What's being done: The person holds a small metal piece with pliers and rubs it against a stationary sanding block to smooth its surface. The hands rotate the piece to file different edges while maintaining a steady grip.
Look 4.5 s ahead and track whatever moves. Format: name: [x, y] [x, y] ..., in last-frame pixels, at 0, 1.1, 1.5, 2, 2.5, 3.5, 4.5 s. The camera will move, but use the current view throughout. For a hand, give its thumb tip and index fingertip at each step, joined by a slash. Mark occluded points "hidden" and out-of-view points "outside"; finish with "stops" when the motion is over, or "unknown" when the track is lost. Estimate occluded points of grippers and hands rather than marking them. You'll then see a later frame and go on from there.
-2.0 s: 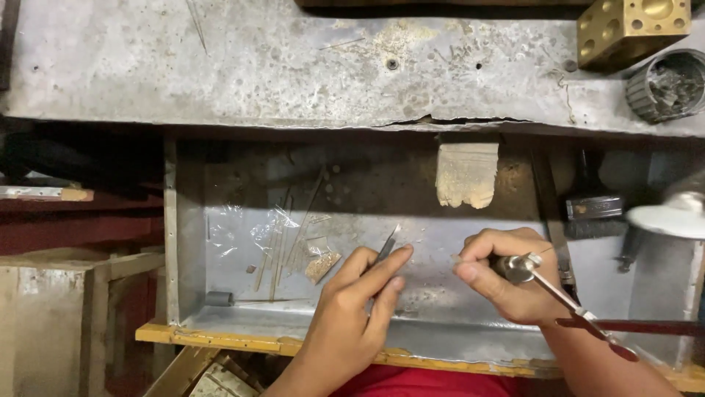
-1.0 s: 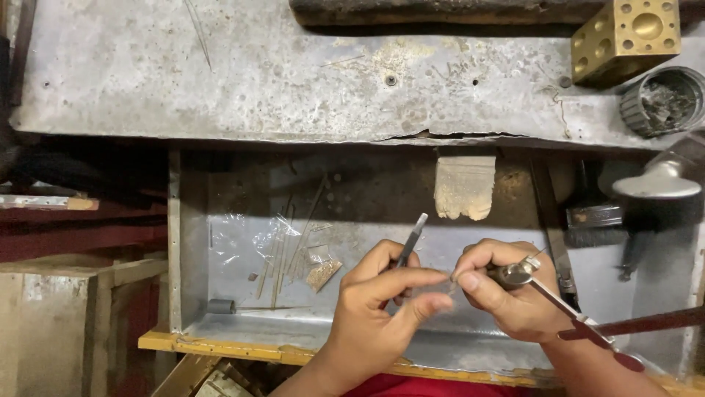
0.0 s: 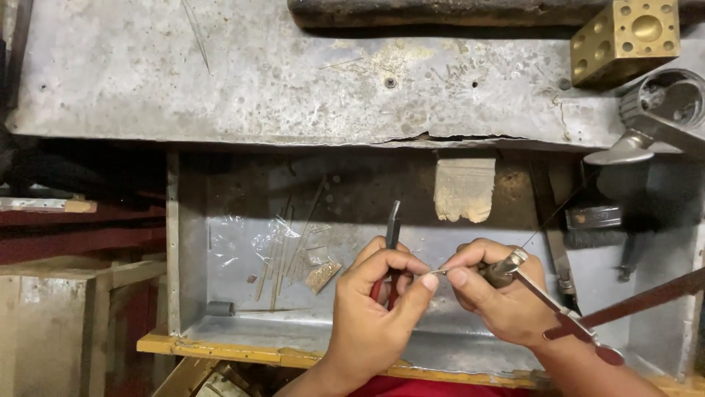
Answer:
jeweler's saw with metal frame: [589, 320] [590, 291] [590, 284] [589, 290] [604, 306] [601, 312] [595, 309]
red-handled pliers: [391, 256] [433, 291] [432, 287] [441, 300] [431, 291] hidden hidden
small metal piece: [439, 271] [463, 241] [466, 233] [461, 240] [477, 239] [470, 247] [472, 252]
left hand: [433, 277]/[427, 279] [425, 290]/[454, 247] [422, 283]/[461, 248] [442, 283]/[459, 306] [439, 299]/[457, 248] [425, 302]/[455, 245] [431, 304]/[467, 250]
right hand: [453, 272]/[446, 275] [475, 237]/[477, 248] [477, 230]/[481, 240] [474, 235]/[475, 248] [492, 236]/[493, 244] [489, 242]/[470, 246] [483, 239]/[476, 255]

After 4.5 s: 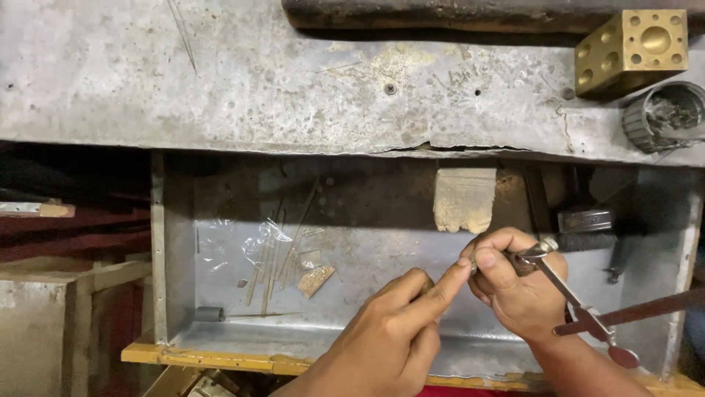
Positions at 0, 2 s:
jeweler's saw with metal frame: [595, 322] [588, 337]
small metal piece: [471, 264] [462, 230]
left hand: [431, 318]/[468, 263] [440, 307]/[464, 228]
right hand: [482, 249]/[474, 265] [504, 217]/[474, 214]

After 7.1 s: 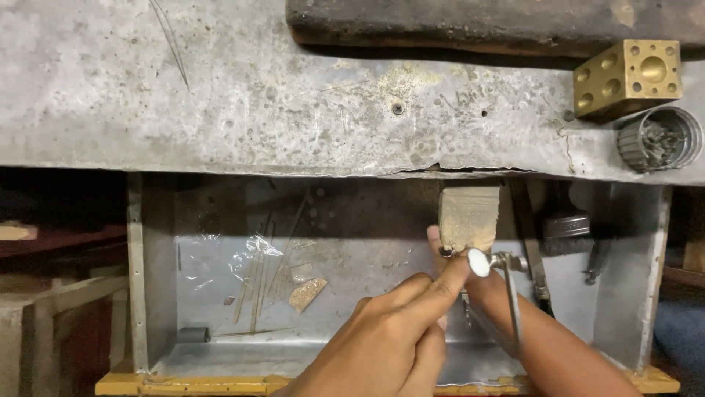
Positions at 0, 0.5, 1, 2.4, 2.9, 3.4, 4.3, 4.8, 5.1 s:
jeweler's saw with metal frame: [513, 303] [552, 334] [551, 329] [542, 322] [515, 316] [550, 349] [504, 301] [510, 312] [503, 303]
left hand: [435, 323]/[470, 258] [432, 320]/[473, 254] [432, 322]/[472, 253] [443, 312]/[476, 250] [442, 309]/[473, 251] [441, 307]/[471, 243] [444, 313]/[470, 250] stops
right hand: [450, 228]/[464, 229] [500, 225]/[445, 221] [435, 225]/[456, 240] [434, 232]/[458, 237] [448, 229]/[459, 232] [469, 236]/[472, 240] [465, 236]/[438, 238] [462, 233]/[445, 233] [453, 229]/[443, 228]

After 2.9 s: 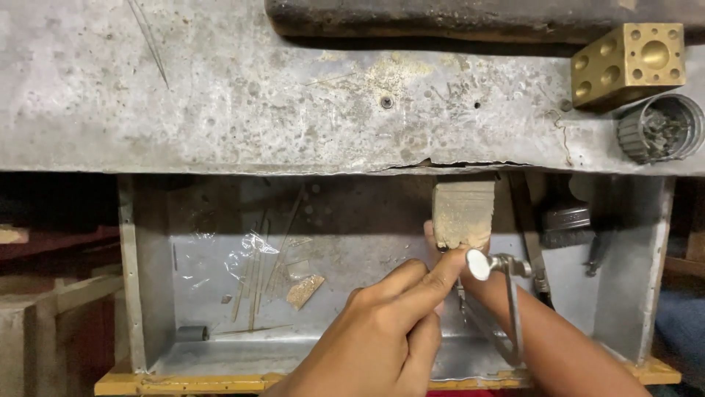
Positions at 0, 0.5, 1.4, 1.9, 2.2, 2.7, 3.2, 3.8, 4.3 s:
jeweler's saw with metal frame: [513, 309] [549, 342] [501, 295] [507, 306] [500, 298] [527, 337] [516, 300] [533, 318] [520, 300]
right hand: [445, 223]/[456, 226] [467, 229]/[470, 233] [461, 230]/[434, 232] [458, 227]/[441, 228] [449, 223]/[439, 222] [447, 236]/[449, 235] [447, 223]/[456, 226] [445, 235]/[450, 234] [461, 220]/[435, 226]

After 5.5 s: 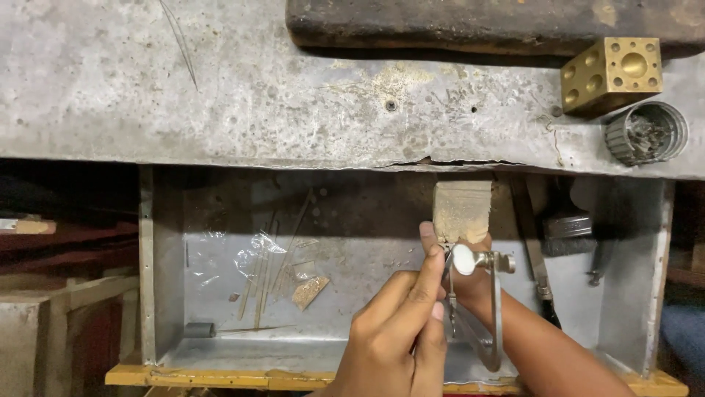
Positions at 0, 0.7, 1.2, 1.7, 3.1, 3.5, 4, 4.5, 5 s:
jeweler's saw with metal frame: [497, 309] [494, 306] [522, 310] [508, 302] [506, 297] [517, 310] [535, 317] [497, 294] [533, 331]
small metal piece: [447, 247] [440, 246] [441, 242] [435, 238] [439, 241] [443, 242] stops
left hand: [433, 308]/[440, 246] [426, 304]/[435, 242] [421, 307]/[435, 240] [419, 308]/[434, 235] [423, 304]/[440, 240] [422, 303]/[439, 239] [418, 302]/[440, 240] stops
right hand: [422, 229]/[453, 252] [416, 226]/[445, 253] [425, 245]/[458, 246] [422, 227]/[446, 248] [419, 228]/[447, 246] [422, 225]/[449, 246] [423, 226]/[459, 242] [414, 231]/[449, 249] [416, 230]/[447, 242]

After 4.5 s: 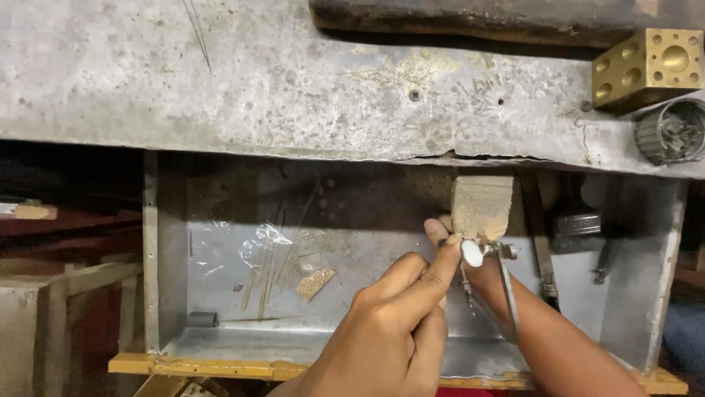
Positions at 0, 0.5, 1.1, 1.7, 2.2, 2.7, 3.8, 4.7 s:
jeweler's saw with metal frame: [508, 292] [543, 331] [504, 291] [541, 330] [508, 294] [497, 293] [492, 289] [513, 317]
left hand: [437, 299]/[462, 239] [433, 298]/[458, 239] [435, 299]/[459, 237] [431, 303]/[458, 241] [433, 305]/[465, 242] [430, 304]/[465, 237] [422, 303]/[467, 246] [422, 301]/[467, 243]
right hand: [424, 226]/[459, 245] [426, 225]/[457, 239] [423, 226]/[459, 244] [428, 222]/[465, 239] [421, 227]/[458, 241] [425, 232]/[466, 237] [437, 237]/[459, 242] [441, 230]/[446, 241]

